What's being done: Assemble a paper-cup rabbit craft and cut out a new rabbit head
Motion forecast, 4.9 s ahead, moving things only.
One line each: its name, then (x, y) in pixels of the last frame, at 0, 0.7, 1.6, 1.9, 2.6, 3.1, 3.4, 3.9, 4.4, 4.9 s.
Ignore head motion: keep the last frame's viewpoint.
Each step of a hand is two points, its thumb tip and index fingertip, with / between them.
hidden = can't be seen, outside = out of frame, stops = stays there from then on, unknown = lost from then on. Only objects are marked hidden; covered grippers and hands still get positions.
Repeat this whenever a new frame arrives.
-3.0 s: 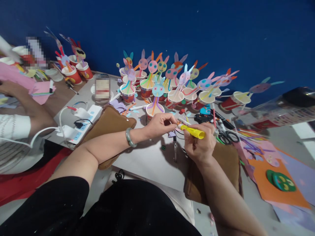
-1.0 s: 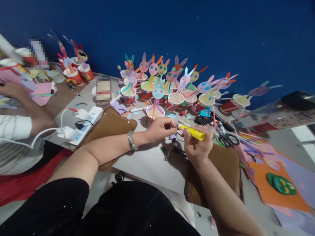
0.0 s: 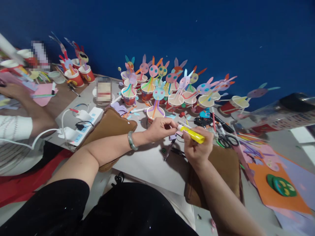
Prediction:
yellow glue stick: (192, 134) (192, 134) (201, 133) (200, 131) (193, 133) (195, 131) (195, 131) (169, 137) (156, 142) (154, 143)
small green paper cutout: hidden hidden hidden hidden (176, 122) (176, 123) (177, 121) (171, 104) (174, 111) (181, 117)
left hand: (178, 131)/(176, 132) (177, 129)/(175, 131) (178, 130)/(176, 131) (178, 129)/(176, 130) (177, 128)/(175, 129) (175, 128)/(176, 128) (176, 127)/(175, 128) (171, 105)/(167, 106) (175, 113)/(171, 113) (181, 118)/(178, 116)
right hand: (184, 132)/(193, 129) (184, 132)/(193, 128) (189, 131)/(198, 128) (189, 130)/(197, 127) (185, 131)/(193, 127) (186, 130)/(192, 127) (186, 130)/(193, 127) (166, 137)/(168, 136) (154, 144)/(154, 142) (187, 123)/(187, 123)

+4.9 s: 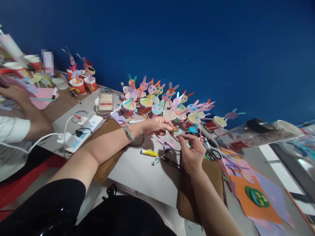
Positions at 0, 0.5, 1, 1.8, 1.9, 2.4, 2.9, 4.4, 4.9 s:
small green paper cutout: (175, 130) (170, 131) (169, 131) (161, 131) (161, 131) (162, 130) (162, 130) hidden hidden
paper cup with light blue rabbit head: (157, 114) (157, 114) (158, 116) (156, 123) (155, 123) (156, 122) stops
left hand: (175, 131)/(172, 129) (169, 133)/(167, 134) (166, 124)/(166, 118) (153, 137)/(165, 120) (155, 137)/(166, 121) (158, 130)/(160, 127) (158, 130)/(161, 128) (162, 134)/(165, 127) (161, 132)/(163, 127)
right hand: (179, 136)/(180, 136) (173, 134)/(172, 133) (171, 133)/(172, 133) (161, 132)/(164, 133) (162, 131)/(164, 133) (162, 130)/(165, 131) (161, 128)/(164, 131) (165, 131)/(172, 126) (163, 131)/(169, 126)

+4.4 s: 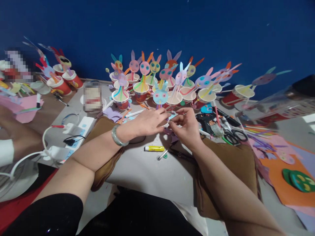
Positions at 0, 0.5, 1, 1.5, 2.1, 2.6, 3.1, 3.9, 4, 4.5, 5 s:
right hand: (168, 122)/(177, 113) (167, 122)/(173, 114) (167, 121)/(169, 121) (169, 121)/(172, 126) (167, 122)/(169, 122) (169, 122)/(171, 125) (167, 123)/(167, 122) (167, 123)/(165, 125) (167, 122)/(165, 125) (168, 121)/(167, 125) (167, 123)/(165, 121)

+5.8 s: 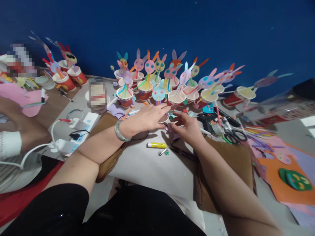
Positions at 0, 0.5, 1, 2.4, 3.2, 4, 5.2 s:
yellow glue stick: (157, 145) (157, 145) (157, 145) (157, 145) (157, 145) (157, 145) (233, 159)
small green paper cutout: (167, 153) (167, 153) hidden hidden (187, 163) (188, 119) (199, 145)
left hand: (166, 125)/(170, 108) (162, 136)/(163, 130) (159, 165)/(156, 169) (159, 159)/(157, 157) (186, 163)/(182, 162) (185, 119)/(179, 120) (185, 148)/(187, 150)
right hand: (169, 123)/(170, 113) (173, 149)/(174, 151) (171, 155)/(167, 151) (176, 202)/(167, 197) (189, 165)/(189, 166) (165, 156)/(161, 152) (218, 161)/(240, 158)

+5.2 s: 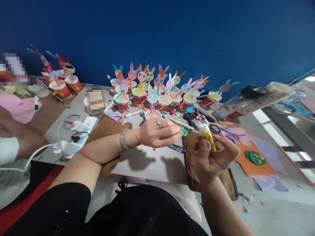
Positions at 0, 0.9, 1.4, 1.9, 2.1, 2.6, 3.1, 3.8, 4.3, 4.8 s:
yellow glue stick: (207, 137) (198, 131) (194, 130) (200, 134) (193, 140) (190, 140) (192, 139) (189, 140) (188, 138) (187, 135)
small green paper cutout: (185, 132) (182, 135) (185, 133) (180, 129) (180, 127) (178, 131) (179, 130) (177, 131) (177, 130) (175, 123)
left hand: (176, 135)/(178, 137) (178, 136)/(177, 135) (184, 137)/(181, 136) (179, 131)/(177, 130) (178, 129)/(177, 130) (177, 131)/(177, 132) (176, 132)/(176, 134) (177, 133)/(175, 134) (177, 133)/(174, 133) (174, 128)/(173, 128)
right hand: (199, 142)/(212, 137) (187, 139)/(187, 136) (187, 134)/(187, 137) (195, 139)/(203, 130) (188, 142)/(193, 136) (185, 141)/(189, 135) (186, 140)/(191, 135) (183, 140)/(188, 135) (183, 139)/(188, 135) (182, 135)/(185, 131)

